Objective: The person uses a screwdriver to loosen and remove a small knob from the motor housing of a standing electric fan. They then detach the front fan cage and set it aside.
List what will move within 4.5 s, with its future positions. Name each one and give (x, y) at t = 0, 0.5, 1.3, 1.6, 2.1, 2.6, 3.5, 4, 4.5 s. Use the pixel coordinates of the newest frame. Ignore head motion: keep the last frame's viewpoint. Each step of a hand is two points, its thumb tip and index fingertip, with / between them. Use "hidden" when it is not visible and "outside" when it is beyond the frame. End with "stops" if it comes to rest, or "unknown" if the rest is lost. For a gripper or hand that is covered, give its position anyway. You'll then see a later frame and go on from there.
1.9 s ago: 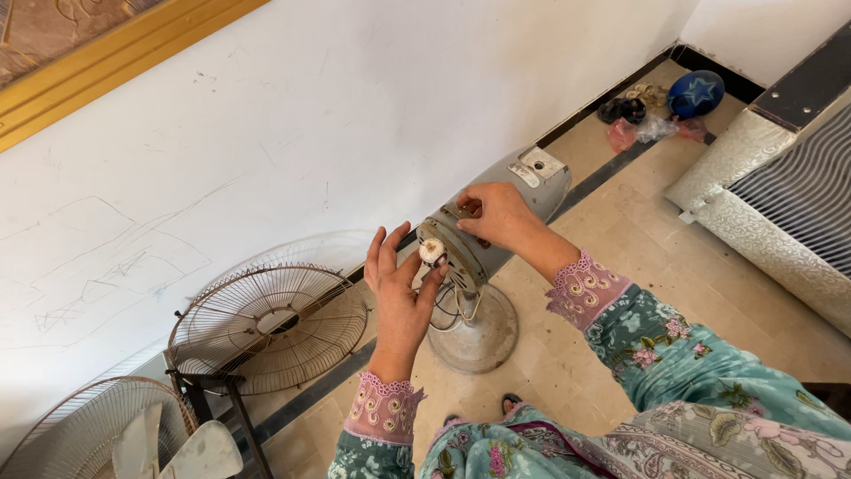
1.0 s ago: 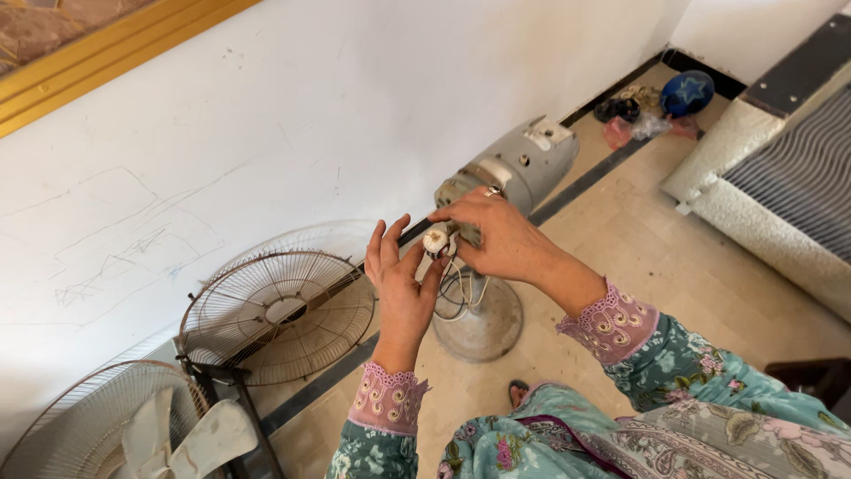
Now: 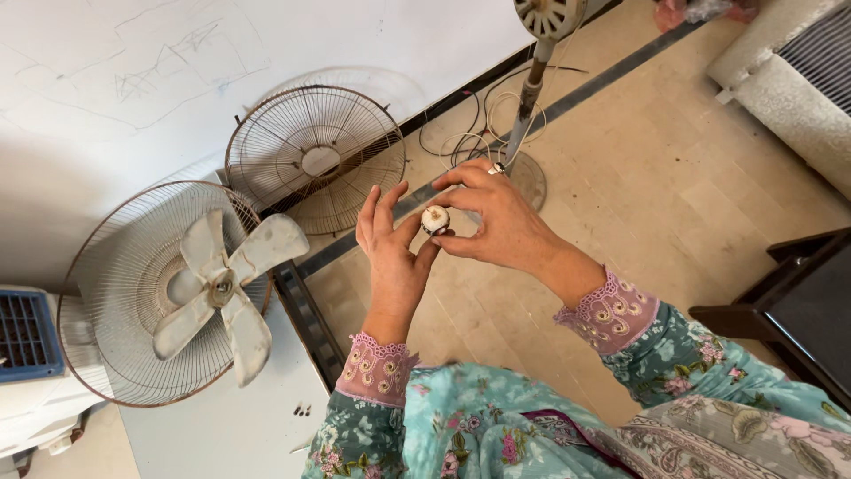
small round white knob: (435, 220) (405, 265) (329, 339) (302, 363) (278, 369) (283, 352) (280, 355) (332, 370) (446, 377)
small dark screw: hidden hidden hidden hidden hidden hidden hidden (366, 341) (490, 331)
left hand: (435, 244)/(431, 213) (410, 281)/(400, 261) (338, 349)/(327, 332) (310, 371)/(301, 353) (290, 370)/(278, 359) (287, 357)/(280, 344) (286, 358)/(278, 345) (336, 377)/(330, 358) (461, 391)/(449, 370)
right hand: (442, 244)/(434, 208) (421, 287)/(413, 247) (374, 337)/(368, 322) (362, 363)/(357, 350) (346, 376)/(345, 372) (323, 364)/(320, 359) (317, 365)/(315, 361) (372, 341)/(367, 338) (495, 334)/(494, 325)

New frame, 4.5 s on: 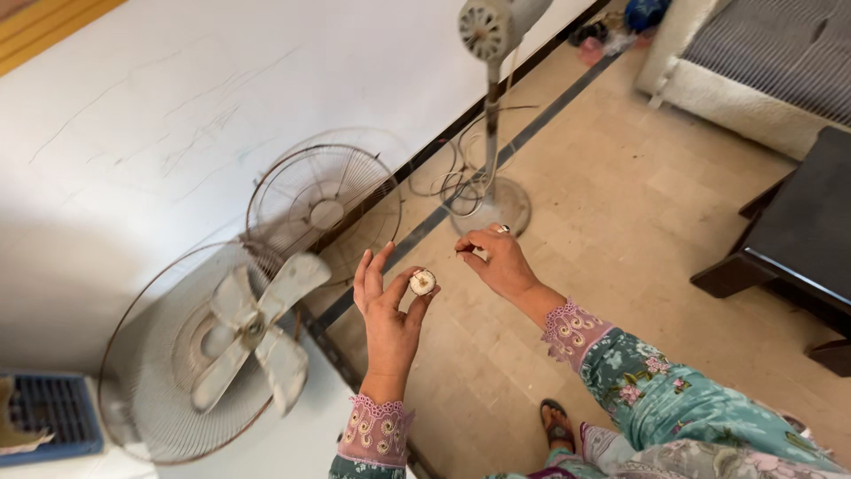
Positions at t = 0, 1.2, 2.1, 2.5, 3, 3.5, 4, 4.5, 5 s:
small round white knob: (422, 282) (494, 16) outside outside outside outside outside outside outside
small dark screw: (457, 254) (543, 20) (514, 19) (521, 12) (523, 11) (522, 12) (517, 20) (521, 13) (519, 12)
left hand: (436, 291)/(423, 275) (507, 37)/(491, 16) outside outside outside (526, 3)/outside (524, 1)/outside outside outside
right hand: (463, 256)/(460, 248) (550, 26)/(549, 13) (523, 23)/(519, 13) (528, 17)/(523, 5) (532, 17)/(530, 8) (530, 21)/(531, 9) (524, 24)/(528, 22) (526, 19)/(530, 17) (526, 18)/(533, 17)

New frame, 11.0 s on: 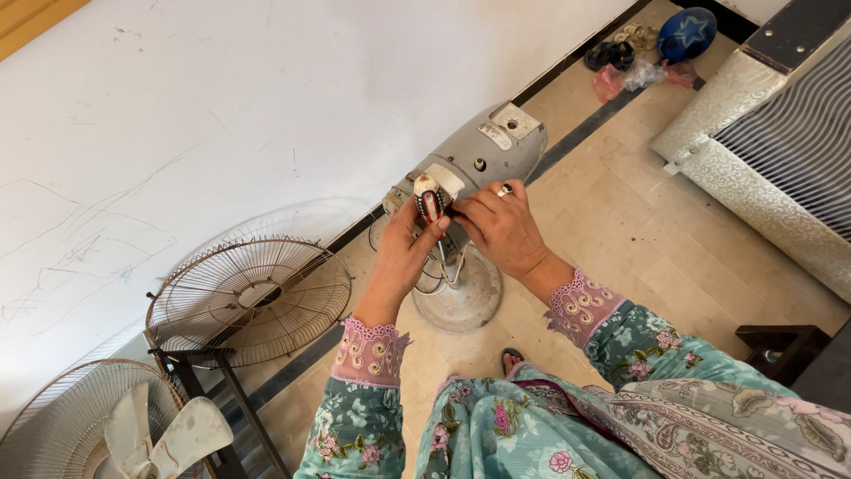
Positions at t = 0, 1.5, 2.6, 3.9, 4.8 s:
small round white knob: (428, 196) (429, 198) (429, 212) stops
left hand: (447, 219)/(436, 206) (449, 221)/(437, 204) (439, 231)/(421, 204) stops
right hand: (459, 223)/(456, 208) (469, 210)/(480, 208) (429, 248)/(413, 201) (431, 247)/(418, 200) (433, 244)/(421, 200)

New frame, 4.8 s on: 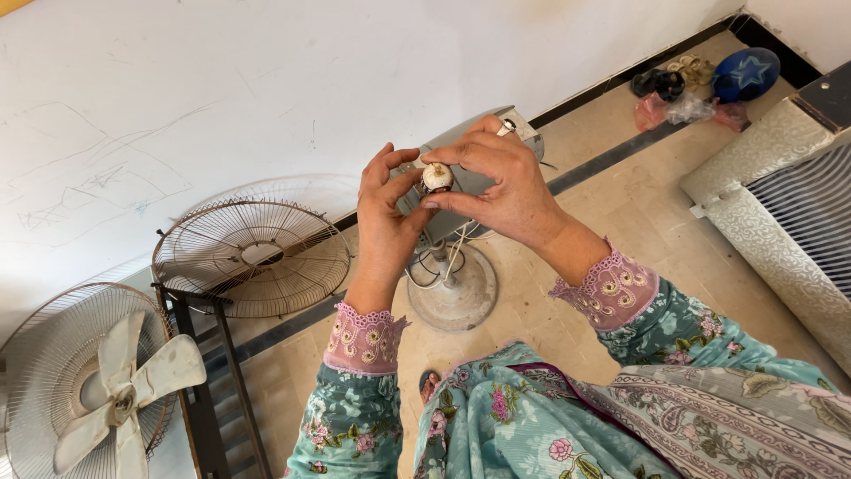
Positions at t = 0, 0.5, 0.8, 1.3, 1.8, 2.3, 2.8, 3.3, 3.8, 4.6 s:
small round white knob: (437, 177) (438, 178) (440, 178) (440, 190) (438, 189) (435, 196) (428, 192) (437, 187) stops
left hand: (440, 205)/(431, 171) (437, 206)/(432, 170) (435, 208)/(433, 171) (442, 219)/(439, 183) (436, 214)/(433, 184) (436, 218)/(429, 185) (432, 212)/(429, 185) (434, 215)/(433, 184) (434, 212)/(424, 191) (436, 211)/(432, 184)
right hand: (431, 207)/(427, 159) (427, 208)/(433, 157) (424, 208)/(438, 162) (422, 226)/(450, 178) (417, 225)/(431, 175) (423, 231)/(427, 181) (424, 220)/(410, 178) (413, 225)/(451, 178) (427, 222)/(423, 176) (417, 224)/(424, 167)

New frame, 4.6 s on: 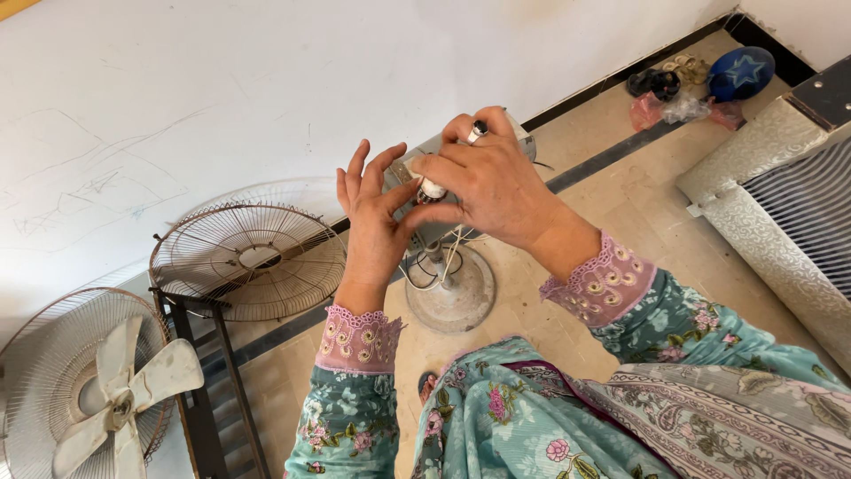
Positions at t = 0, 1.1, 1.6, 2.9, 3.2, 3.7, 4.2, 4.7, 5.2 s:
small round white knob: (431, 188) (424, 188) (425, 183) (440, 173) (440, 173) (439, 179) (438, 196) (425, 199) (419, 204)
left hand: (432, 212)/(427, 185) (427, 211)/(416, 187) (424, 206)/(424, 182) (432, 211)/(432, 182) (435, 209)/(434, 183) (432, 216)/(432, 185) (436, 218)/(434, 200) (432, 224)/(423, 208) (428, 217)/(422, 204)
right hand: (413, 225)/(419, 168) (418, 222)/(416, 178) (412, 217)/(416, 170) (411, 206)/(450, 165) (413, 207)/(447, 164) (416, 210)/(455, 176) (426, 217)/(414, 184) (418, 232)/(433, 193) (418, 236)/(408, 195)

